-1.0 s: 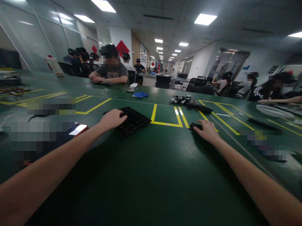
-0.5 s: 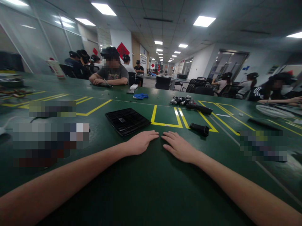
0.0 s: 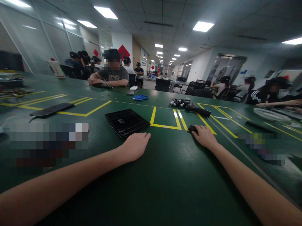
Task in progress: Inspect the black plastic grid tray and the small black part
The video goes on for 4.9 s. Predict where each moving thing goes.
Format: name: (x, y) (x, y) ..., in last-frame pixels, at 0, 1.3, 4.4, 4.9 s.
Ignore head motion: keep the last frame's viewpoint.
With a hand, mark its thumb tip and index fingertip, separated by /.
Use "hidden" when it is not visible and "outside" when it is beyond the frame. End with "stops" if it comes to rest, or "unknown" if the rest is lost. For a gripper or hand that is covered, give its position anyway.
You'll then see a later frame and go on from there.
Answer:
black plastic grid tray: (127, 122) (129, 122) (164, 145) (162, 143)
left hand: (147, 143)/(152, 136) (128, 122)/(120, 122) (152, 139)/(145, 147) (149, 136)/(148, 134)

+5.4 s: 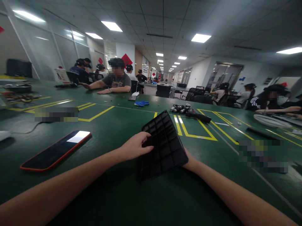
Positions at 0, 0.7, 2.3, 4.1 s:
black plastic grid tray: (162, 147) (130, 133) (132, 134) hidden
left hand: (151, 146)/(150, 137) (133, 129)/(138, 126) (129, 129)/(123, 130) (155, 150)/(152, 150)
right hand: (171, 148)/(167, 137) (187, 142)/(186, 133) (195, 139)/(197, 135) unknown

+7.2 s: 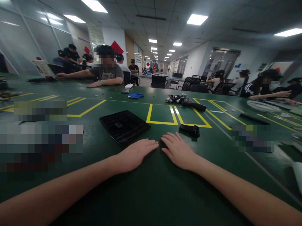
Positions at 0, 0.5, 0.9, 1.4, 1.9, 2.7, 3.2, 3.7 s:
black plastic grid tray: (125, 126) (125, 126) (125, 126) (125, 126) (125, 126) (128, 126) (158, 141) hidden
small black plastic part: (189, 130) (189, 130) (189, 130) (189, 130) (187, 130) (180, 132) hidden hidden
left hand: (147, 150)/(159, 145) (165, 188)/(169, 177) (166, 188)/(171, 176) (148, 156)/(155, 149) (143, 145)/(148, 147) (127, 127)/(120, 125) (146, 142)/(145, 134) (133, 137)/(134, 133)
right hand: (163, 149)/(161, 138) (148, 168)/(143, 155) (151, 155)/(149, 163) (189, 122)/(188, 118) (191, 126)/(189, 126) (178, 134)/(178, 127) (155, 145)/(150, 138) unknown

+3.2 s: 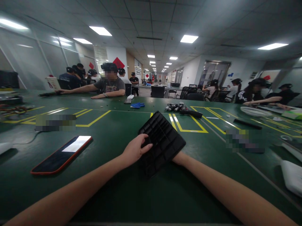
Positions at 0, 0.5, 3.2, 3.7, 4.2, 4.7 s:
black plastic grid tray: (160, 144) hidden (157, 143) (129, 139) stops
left hand: (151, 145)/(149, 138) (140, 140)/(140, 137) (147, 146)/(145, 139) (125, 139)/(122, 135) (152, 159)/(162, 152) (165, 183)/(169, 180)

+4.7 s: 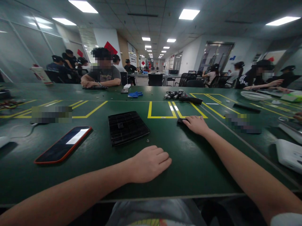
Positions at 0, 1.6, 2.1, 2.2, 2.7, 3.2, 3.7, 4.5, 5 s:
black plastic grid tray: (128, 127) (134, 125) (163, 134) (162, 134) (156, 133) stops
small black plastic part: (184, 122) (175, 123) hidden hidden hidden hidden hidden hidden hidden
left hand: (166, 164)/(170, 161) (131, 124)/(127, 121) (152, 135)/(150, 127) (152, 135)/(150, 128) (144, 128)/(145, 125) (145, 127)/(142, 130) (143, 133)/(145, 133) (145, 130)/(145, 130) (150, 137)/(148, 130)
right hand: (183, 120)/(184, 116) (174, 127)/(174, 121) unknown

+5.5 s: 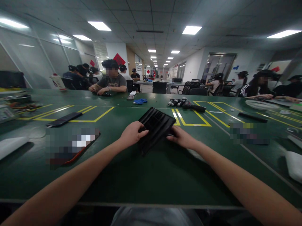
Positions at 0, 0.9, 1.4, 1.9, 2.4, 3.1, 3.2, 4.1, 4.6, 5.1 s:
black plastic grid tray: (155, 129) (132, 128) (132, 128) (132, 128) (136, 129) (152, 130) (157, 133) (162, 141) stops
small black plastic part: hidden (189, 131) (188, 130) (186, 129) (185, 130) (173, 133) hidden hidden hidden hidden
left hand: (147, 132)/(144, 131) (156, 151)/(165, 145) (162, 157)/(163, 153) (141, 129)/(142, 128) (133, 129)/(125, 127) (144, 131)/(141, 127) (150, 134)/(148, 130) (144, 128)/(142, 129) (154, 137)/(152, 137) (154, 137)/(153, 137)
right hand: (169, 138)/(167, 131) (163, 144)/(162, 136) (191, 126)/(191, 126) (189, 126)/(188, 128) (183, 133)/(185, 126) (171, 137)/(171, 130) unknown

